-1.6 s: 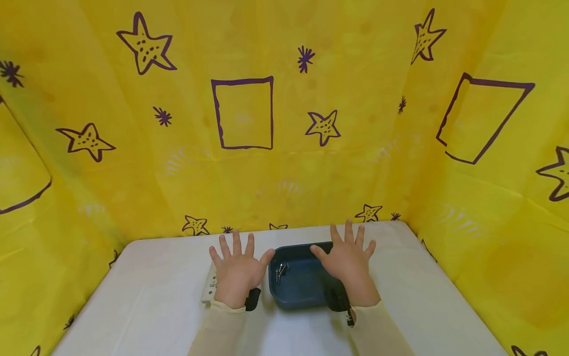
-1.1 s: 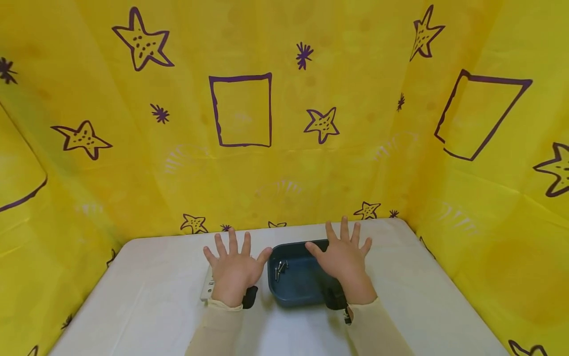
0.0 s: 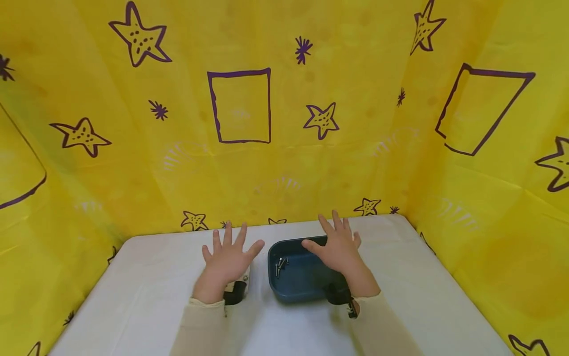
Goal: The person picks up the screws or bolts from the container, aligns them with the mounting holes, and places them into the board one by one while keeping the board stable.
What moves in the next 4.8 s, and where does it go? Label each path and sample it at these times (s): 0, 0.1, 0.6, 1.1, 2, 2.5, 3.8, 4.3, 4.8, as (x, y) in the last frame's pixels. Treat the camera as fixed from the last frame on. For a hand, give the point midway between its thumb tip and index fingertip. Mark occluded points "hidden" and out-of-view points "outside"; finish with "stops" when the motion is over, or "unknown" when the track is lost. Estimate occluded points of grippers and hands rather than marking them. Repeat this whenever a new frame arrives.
left hand: (246, 236) (232, 236) (200, 267) (206, 278) stops
right hand: (310, 228) (310, 226) (292, 247) (280, 264) (281, 272) (284, 277) (231, 267) (229, 273) (229, 276)

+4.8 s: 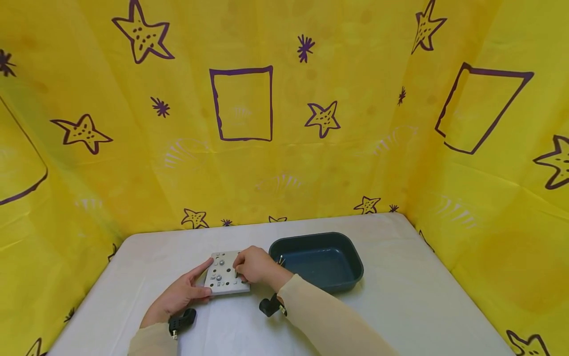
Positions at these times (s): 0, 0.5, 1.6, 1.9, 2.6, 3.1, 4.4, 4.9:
small black screw: hidden hidden hidden hidden hidden (288, 257) (243, 276) (243, 278)
right hand: (230, 273) (230, 275) (277, 272) (277, 273) (281, 274) (283, 262) (239, 274) (239, 279)

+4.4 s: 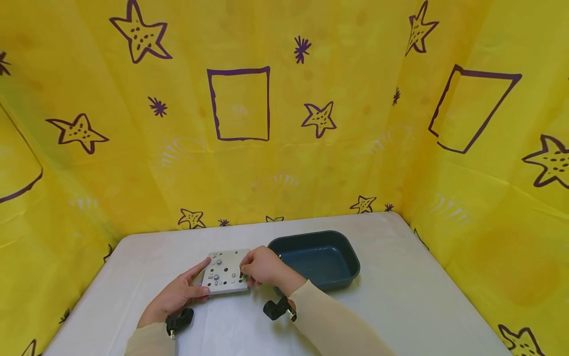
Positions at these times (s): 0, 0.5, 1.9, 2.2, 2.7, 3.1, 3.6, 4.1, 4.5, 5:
small silver screw: hidden hidden hidden hidden hidden hidden hidden (281, 262) (289, 244) (267, 239)
right hand: (236, 273) (237, 278) (274, 255) (272, 275) (273, 280) (274, 281) (277, 278) (278, 269) (283, 247) (264, 232)

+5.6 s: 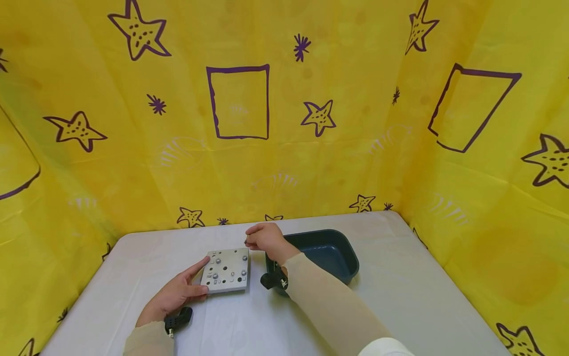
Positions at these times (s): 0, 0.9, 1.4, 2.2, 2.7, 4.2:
small silver screw: (246, 243) (235, 248) stops
right hand: (241, 238) (231, 246) (230, 248) (280, 222) (273, 258) (276, 274)

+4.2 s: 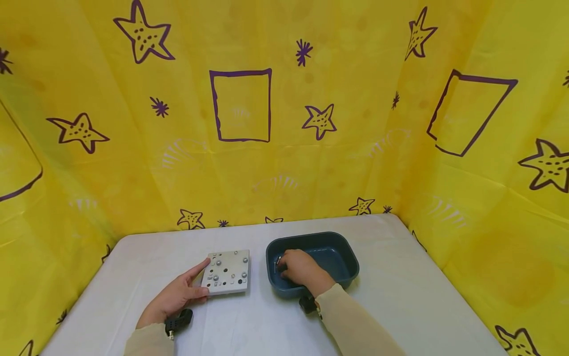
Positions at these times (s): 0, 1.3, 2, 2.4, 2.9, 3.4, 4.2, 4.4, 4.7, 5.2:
small silver screw: (279, 263) (235, 259) (226, 279) stops
right hand: (277, 276) (231, 256) (220, 279) (219, 280) (230, 262) (275, 241) (272, 276) (273, 277) (273, 278) (274, 270)

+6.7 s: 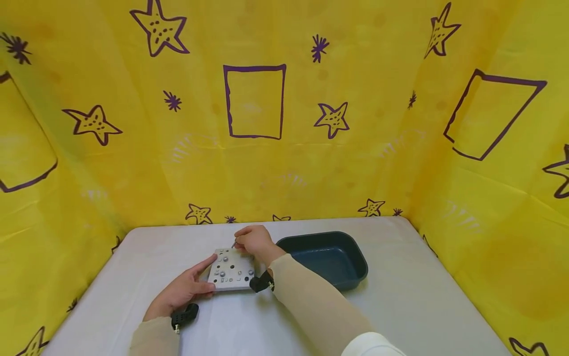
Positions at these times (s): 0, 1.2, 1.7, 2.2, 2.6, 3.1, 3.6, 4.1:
small silver screw: hidden hidden (287, 259) (287, 259) (287, 259) (293, 261) (304, 241) (266, 236)
right hand: (230, 239) (239, 227) (290, 240) (281, 265) (281, 268) (287, 266) (297, 244) (258, 236)

